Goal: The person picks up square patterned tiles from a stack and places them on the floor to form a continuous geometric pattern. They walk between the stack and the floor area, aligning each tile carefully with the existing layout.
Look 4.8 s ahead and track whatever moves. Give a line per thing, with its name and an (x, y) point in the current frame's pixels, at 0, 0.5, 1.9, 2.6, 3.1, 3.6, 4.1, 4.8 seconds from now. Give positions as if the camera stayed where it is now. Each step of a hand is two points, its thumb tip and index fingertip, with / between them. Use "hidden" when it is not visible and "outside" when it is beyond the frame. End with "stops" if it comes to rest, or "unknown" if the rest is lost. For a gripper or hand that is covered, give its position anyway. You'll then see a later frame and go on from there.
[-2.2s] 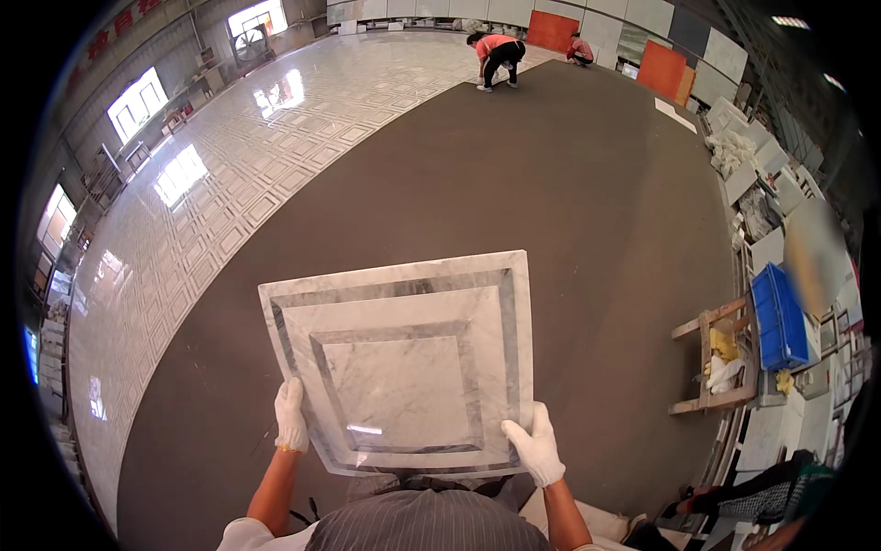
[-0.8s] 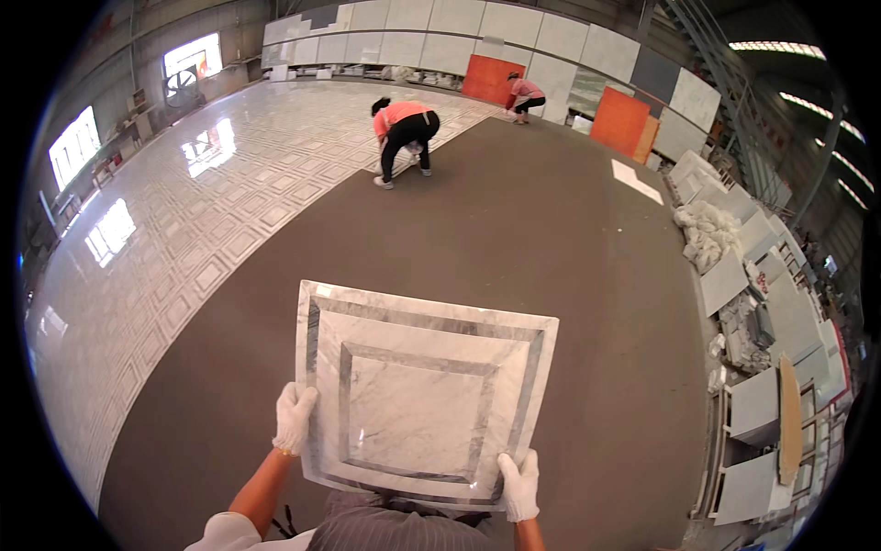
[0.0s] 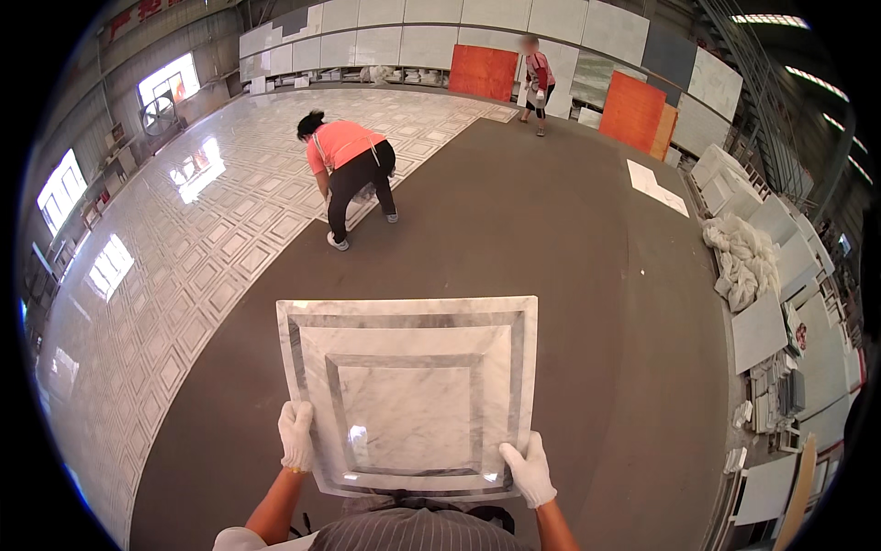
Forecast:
square marble tile with gray borders: (407, 413) (485, 213) (514, 95) (512, 80) (507, 77) (501, 72) (503, 68) (507, 66)
left hand: (308, 404)/(310, 410) (415, 197)/(413, 205) (485, 91)/(486, 93) (488, 75)/(488, 77) (486, 75)/(485, 79) (484, 70)/(482, 73) (488, 65)/(488, 68) (492, 62)/(492, 65)
right hand: (506, 446)/(516, 437) (544, 243)/(549, 244) (541, 102)/(542, 104) (532, 84)/(534, 87) (526, 76)/(528, 80) (519, 73)/(521, 76) stops

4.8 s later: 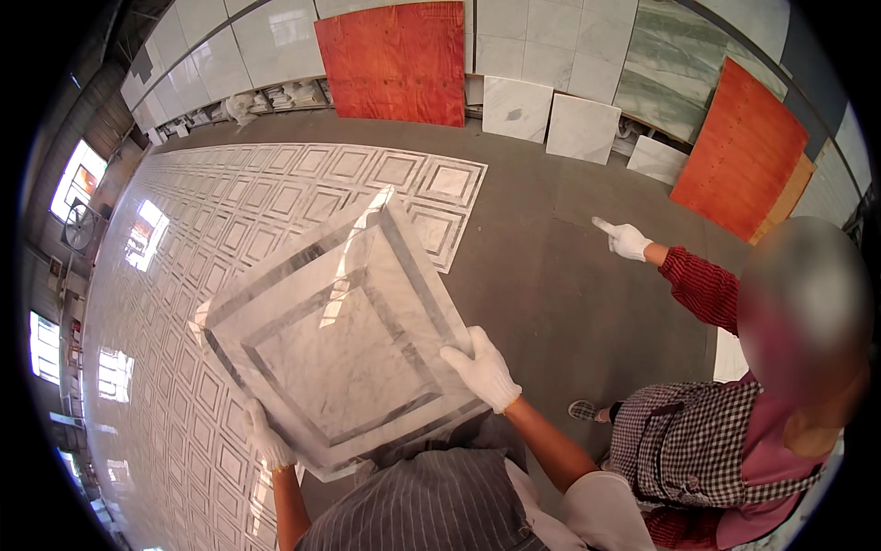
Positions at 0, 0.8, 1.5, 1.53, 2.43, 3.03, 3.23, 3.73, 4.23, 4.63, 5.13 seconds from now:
square marble tile with gray borders: (340, 358) (334, 367) (333, 369) (334, 368) (335, 360) (322, 364) (318, 366) (307, 379) (315, 400) (356, 352) (367, 337)
left hand: (250, 402)/(262, 402) (247, 411)/(259, 417) (248, 414)/(257, 410) (248, 414)/(257, 410) (257, 427)/(262, 410) (257, 447)/(260, 434) (257, 446)/(260, 433) (261, 465)/(262, 452) (277, 489)/(279, 476) (293, 435)/(305, 433) (300, 409)/(314, 414)
right hand: (447, 352)/(463, 347) (441, 360)/(457, 355) (436, 358)/(451, 353) (436, 358)/(451, 353) (461, 334)/(478, 317) (448, 320)/(466, 300) (437, 321)/(454, 302) (404, 331)/(420, 312) (396, 345)/(407, 324) (447, 298)/(448, 290) (445, 282)/(454, 271)

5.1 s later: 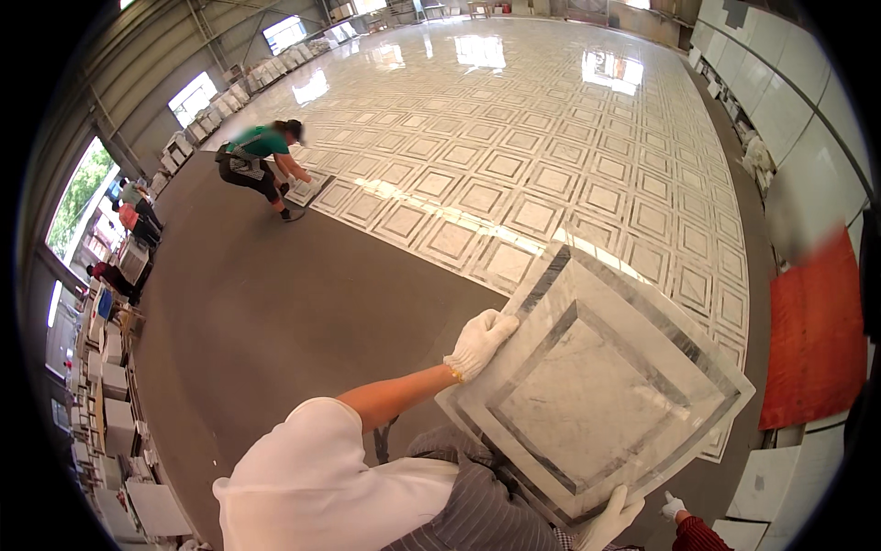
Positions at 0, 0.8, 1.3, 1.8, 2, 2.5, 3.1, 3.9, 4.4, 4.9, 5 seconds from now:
square marble tile with gray borders: (585, 401) (584, 388) (585, 396) (581, 404) (578, 393) (575, 379) (576, 351) (521, 232) (475, 216) (498, 181) (500, 186)
left hand: (515, 321)/(507, 329) (502, 323)/(496, 331) (510, 324)/(504, 333) (498, 318)/(501, 325) (497, 314)/(500, 321) (492, 306)/(496, 308) (499, 277)/(502, 280) (463, 172)/(466, 181) (430, 159)/(433, 167) (455, 132)/(458, 142) (457, 133)/(460, 143)
right hand: (625, 478)/(631, 480) (631, 467)/(645, 470) (622, 479)/(632, 476) (621, 485)/(626, 484) (618, 477)/(621, 479) (617, 464)/(621, 467) (615, 436)/(619, 441) (558, 312)/(568, 328) (493, 283)/(504, 307) (512, 245)/(520, 268) (516, 246)/(524, 269)

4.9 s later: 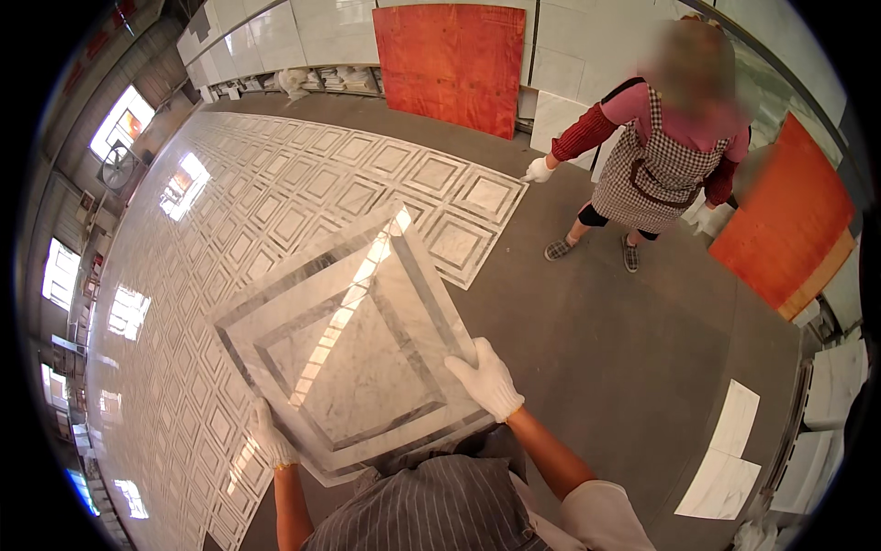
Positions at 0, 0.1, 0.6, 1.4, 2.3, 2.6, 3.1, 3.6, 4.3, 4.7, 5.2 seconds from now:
square marble tile with gray borders: (348, 365) (355, 363) (358, 365) (361, 354) (387, 338) (399, 343) (435, 315) (509, 276) (529, 270) (515, 285) (511, 283)
left hand: (258, 403)/(271, 401) (260, 400)/(272, 399) (259, 396)/(268, 393) (268, 374)/(280, 375) (299, 341)/(307, 339) (317, 348)/(325, 353) (375, 331)/(384, 345) (452, 329)/(464, 341) (493, 309)/(500, 318) (483, 316)/(487, 324) (481, 317)/(483, 323)
right hand: (452, 360)/(470, 354) (455, 356)/(472, 350) (459, 361)/(477, 357) (459, 364)/(479, 358) (475, 361)/(495, 361) (490, 346)/(505, 345) (517, 280)/(532, 285) (566, 220)/(576, 223) (564, 229)/(570, 230) (548, 251)/(552, 252) (540, 253)/(546, 254)

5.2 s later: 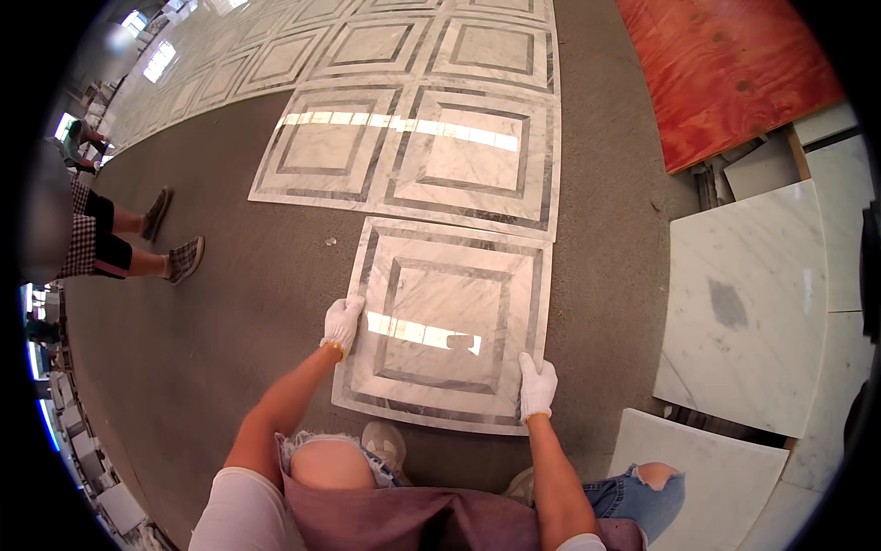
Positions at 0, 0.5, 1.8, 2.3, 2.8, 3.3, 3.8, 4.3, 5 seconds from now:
left hand: (359, 299)/(358, 305) (366, 296)/(363, 304) (361, 290)/(353, 302) (377, 303)/(358, 288) (375, 305)/(354, 285) stops
right hand: (525, 356)/(529, 362) (529, 354)/(531, 362) (521, 355)/(538, 362) (520, 357)/(538, 362) (525, 340)/(547, 338) (529, 328)/(547, 332) (532, 327)/(549, 335) stops

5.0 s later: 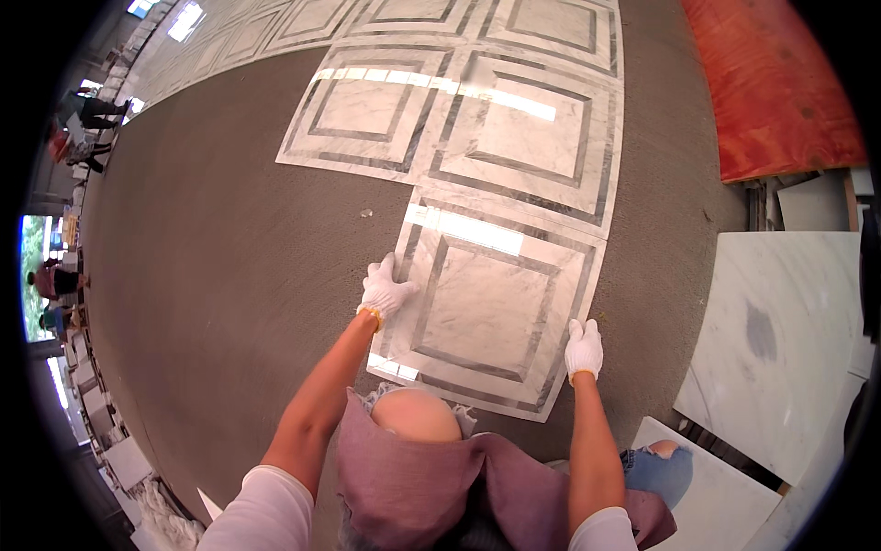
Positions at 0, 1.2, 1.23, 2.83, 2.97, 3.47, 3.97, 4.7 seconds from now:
square marble tile with gray borders: (482, 307) (481, 307) (479, 306) (485, 309) (486, 308) (481, 305) (485, 307) (461, 328)
left hand: (415, 287)/(390, 254) (387, 375)/(387, 339) (386, 375)/(386, 339) (388, 365)/(395, 343) (392, 362)/(398, 340) (398, 347)/(399, 329) (405, 355)/(406, 331) (330, 494)/(321, 460)
right hand: (575, 321)/(583, 328) (527, 423)/(561, 392) (526, 423)/(561, 392) (528, 418)/(559, 393) (536, 399)/(564, 377) (509, 378)/(538, 357) (513, 388)/(545, 352) (580, 484)/(601, 461)

